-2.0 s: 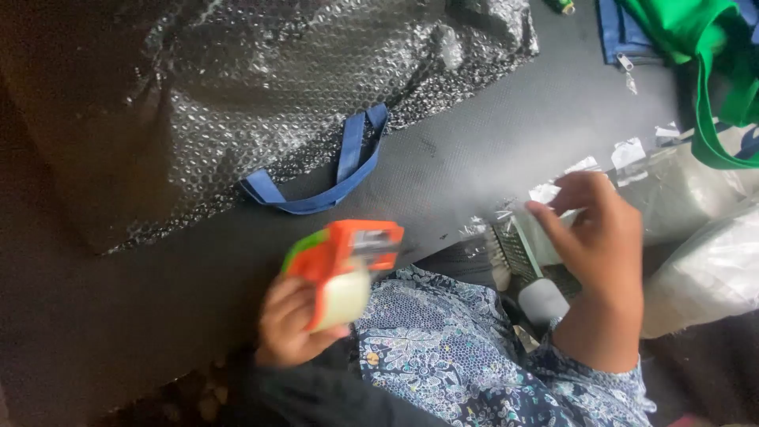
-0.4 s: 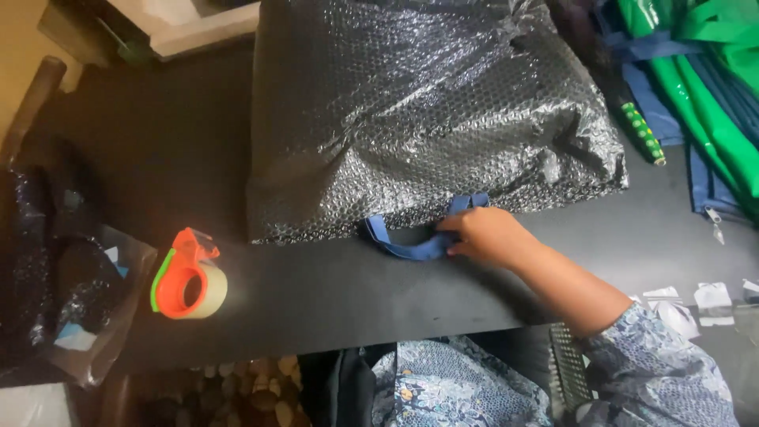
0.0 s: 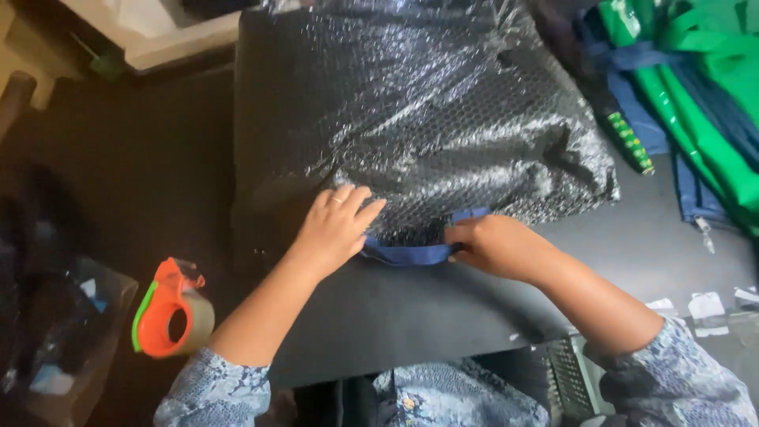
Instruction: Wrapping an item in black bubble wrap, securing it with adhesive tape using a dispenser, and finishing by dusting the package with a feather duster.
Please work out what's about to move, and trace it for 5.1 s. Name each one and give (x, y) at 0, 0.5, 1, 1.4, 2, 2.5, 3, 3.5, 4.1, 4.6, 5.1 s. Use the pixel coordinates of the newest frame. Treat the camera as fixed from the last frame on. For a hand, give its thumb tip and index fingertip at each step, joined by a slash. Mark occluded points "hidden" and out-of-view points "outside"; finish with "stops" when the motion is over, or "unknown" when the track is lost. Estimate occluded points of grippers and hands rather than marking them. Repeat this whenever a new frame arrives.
black bubble wrap package: (415, 125) (410, 112) (405, 113) (393, 114) (402, 123) (400, 126) (401, 123) (394, 114) (396, 95) (387, 94) (386, 99)
blue bag with strap handle: (415, 251) (399, 188) (416, 160) hidden hidden hidden hidden hidden hidden hidden hidden
left hand: (359, 225)/(376, 205) (343, 171)/(342, 154) (337, 171)/(352, 162) (358, 210)/(378, 198) (379, 219)/(396, 212) (385, 205)/(395, 191) (409, 229)/(409, 199) (401, 192)/(394, 200) (385, 158)/(395, 151) (380, 146)/(389, 133) (422, 178)/(424, 144)
right hand: (457, 256)/(445, 246) (430, 207)/(426, 203) (456, 90)/(463, 92) (546, 51)/(523, 57) (502, 186)/(500, 181) (468, 200)/(468, 188) (416, 222)/(432, 182) (427, 229)/(433, 181) (456, 152)/(456, 147) (449, 142)/(462, 116) (455, 132)/(467, 114)

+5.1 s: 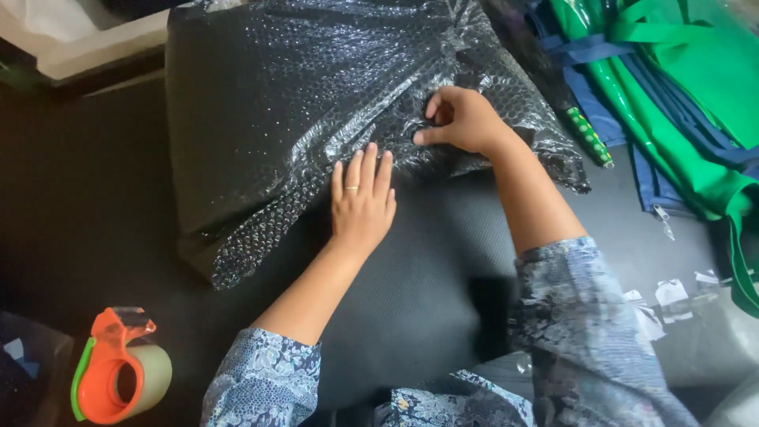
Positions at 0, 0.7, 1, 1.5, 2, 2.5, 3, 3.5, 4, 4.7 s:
strip of clear tape: (709, 282) (709, 282) (709, 282) (718, 294) (387, 191) (373, 139) (373, 148) (377, 148) hidden hidden
left hand: (390, 189)/(390, 154) (382, 183)/(384, 157) (379, 183)/(383, 158) (366, 180)/(365, 169) (363, 179)/(362, 175) (362, 179)/(363, 171) (364, 179)/(375, 162) (363, 179)/(375, 161) (363, 179)/(374, 159) (311, 191)/(304, 170)
right hand: (421, 138)/(432, 117) (755, 329)/(754, 329) (714, 318)/(677, 312) (699, 274)/(698, 276) (406, 190)/(400, 178) (387, 148)/(383, 129) (381, 147)/(388, 142) (385, 144)/(390, 146) (380, 155)/(377, 130) (378, 161)/(377, 131)

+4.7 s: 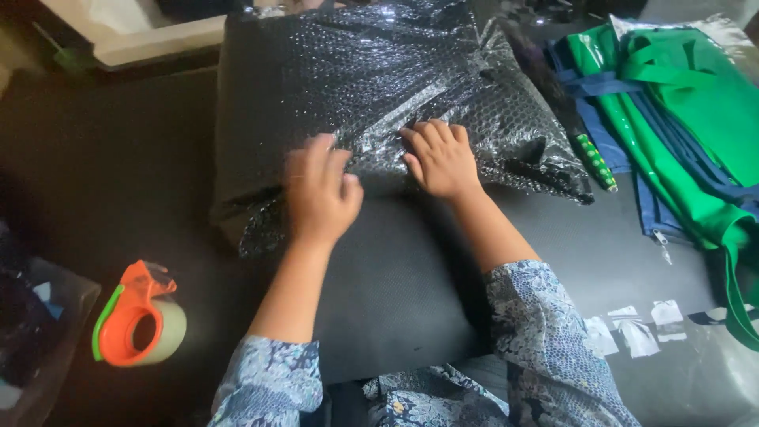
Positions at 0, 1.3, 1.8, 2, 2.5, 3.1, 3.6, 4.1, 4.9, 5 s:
black bubble wrap package: (374, 107) (399, 115) (389, 144) (380, 142) (381, 140) (374, 137) (383, 139) (362, 134) (368, 142) (365, 141)
strip of clear tape: (668, 320) (668, 320) (668, 320) (668, 320) (668, 320) (668, 320) (668, 320) (668, 320) (496, 274) (426, 271)
left hand: (342, 174)/(340, 153) (258, 285)/(245, 273) (335, 315)/(324, 296) (346, 306)/(337, 279) (323, 263)/(309, 254) (321, 261)/(321, 242) (313, 274)/(312, 242) (306, 266)/(307, 243) stops
right hand: (404, 157)/(405, 132) (335, 259)/(332, 252) (368, 299)/(360, 293) (370, 303)/(364, 300) (346, 285)/(338, 267) (340, 291)/(322, 241) (454, 296)/(461, 252) (724, 362)/(692, 352) (484, 283)/(495, 268) (413, 289)/(418, 269)

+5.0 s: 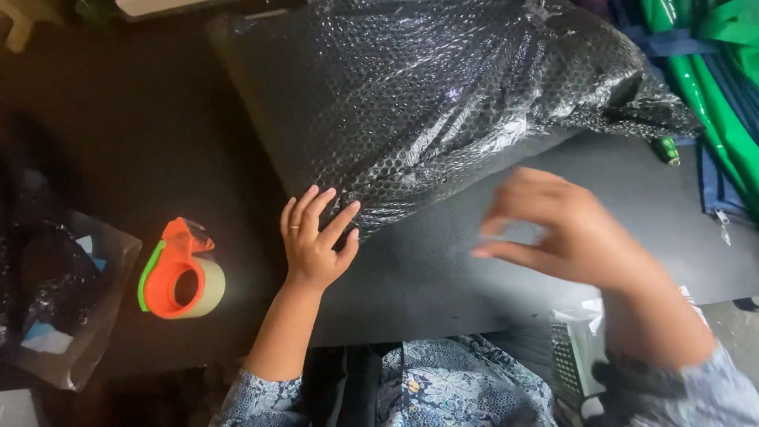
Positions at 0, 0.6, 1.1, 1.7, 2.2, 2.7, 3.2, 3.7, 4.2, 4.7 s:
black bubble wrap package: (415, 101) (428, 87) (417, 89) (428, 88) (398, 97) (394, 101) (387, 96) (387, 89) (390, 94) (395, 97)
strip of clear tape: (498, 241) (366, 180) (364, 182) hidden hidden hidden hidden hidden hidden hidden
left hand: (353, 226)/(357, 206) (353, 230)/(358, 206) (354, 231)/(359, 206) (363, 232)/(373, 200) (236, 202)/(238, 158) (494, 246)/(519, 232) (471, 254)/(472, 264) (507, 240)/(491, 253) (495, 238)/(505, 209) (525, 261)/(536, 227)
right hand: (482, 259)/(488, 238) (364, 195)/(361, 168) (375, 198)/(357, 176) (443, 191)/(428, 148) (608, 207)/(618, 180) (551, 258)/(552, 225) (555, 283)/(538, 261) (491, 290)/(489, 240) (515, 231)/(531, 228) (525, 209)/(553, 214)

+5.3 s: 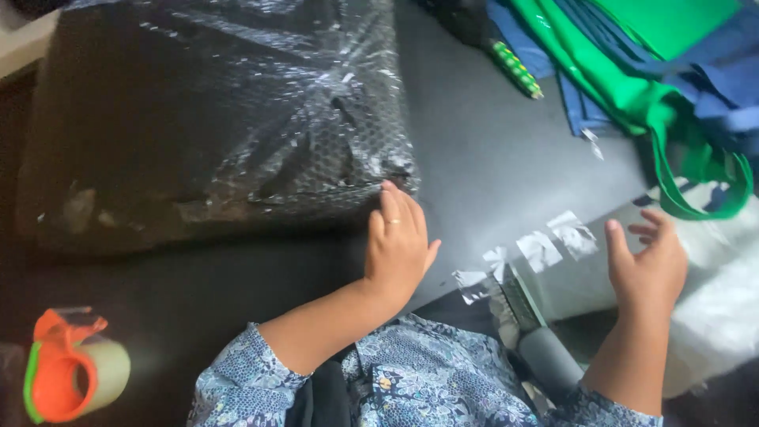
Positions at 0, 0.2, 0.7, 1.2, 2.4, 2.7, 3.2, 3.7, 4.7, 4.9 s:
black bubble wrap package: (225, 113) (225, 110) (224, 107) (223, 103) (224, 101) (221, 108) (206, 166) (210, 168) (240, 176) (238, 175)
strip of clear tape: (573, 235) (573, 235) (569, 226) (366, 212) (368, 186) hidden hidden hidden hidden hidden
left hand: (438, 239)/(402, 192) (451, 242)/(418, 186) (460, 250)/(417, 195) (468, 252)/(419, 202) (454, 262)/(429, 221) (420, 290)/(410, 248) (238, 319)/(172, 292) (334, 308)/(244, 292) (231, 327)/(147, 303) (291, 312)/(248, 284)
right hand: (609, 225)/(636, 215) (598, 247)/(591, 249) (588, 226)/(589, 231) (373, 209)/(382, 186) (373, 211)/(361, 170) (429, 143)/(433, 126) (353, 387)/(327, 292) (368, 68)/(382, 32) (297, 375)/(299, 301) (308, 375)/(286, 306)

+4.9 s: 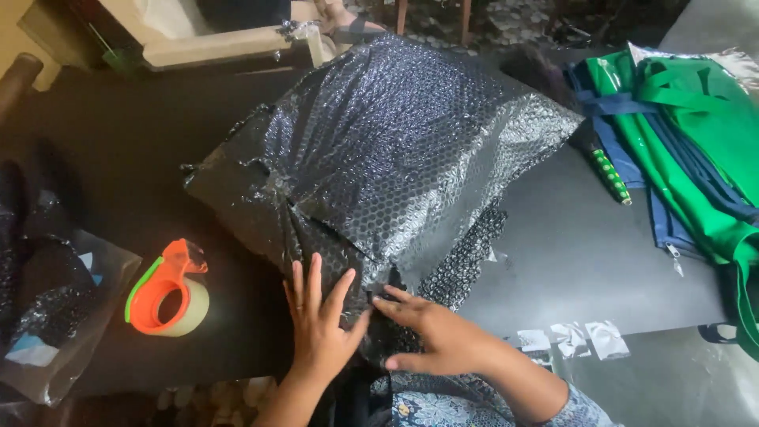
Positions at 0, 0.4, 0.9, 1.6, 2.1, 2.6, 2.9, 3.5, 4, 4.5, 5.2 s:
black bubble wrap package: (379, 184) (370, 185) (369, 175) (374, 180) (370, 168) (373, 170) (373, 164) (378, 163) (374, 175) (358, 181) (361, 177)
strip of clear tape: (606, 339) (606, 339) (606, 339) (606, 339) (606, 339) (606, 339) (606, 339) (606, 339) (606, 339) (606, 339) (622, 341)
left hand: (368, 312)/(352, 272) (273, 292)/(274, 259) (242, 273)/(226, 221) (336, 258)/(334, 237) (375, 256)/(379, 240) (387, 280)/(378, 234) (377, 269)/(376, 233) (389, 271)/(383, 233) (381, 262)/(379, 233) (368, 256)/(363, 232) (373, 255)/(371, 227)
right hand: (387, 364)/(375, 302) (491, 271)/(489, 236) (498, 189)/(515, 159) (469, 250)/(465, 238) (400, 298)/(398, 258) (399, 242)/(401, 240) (396, 222)/(396, 221) (404, 208)/(406, 208) (577, 262)/(578, 265) (651, 372)/(630, 367) (602, 331)/(621, 340)

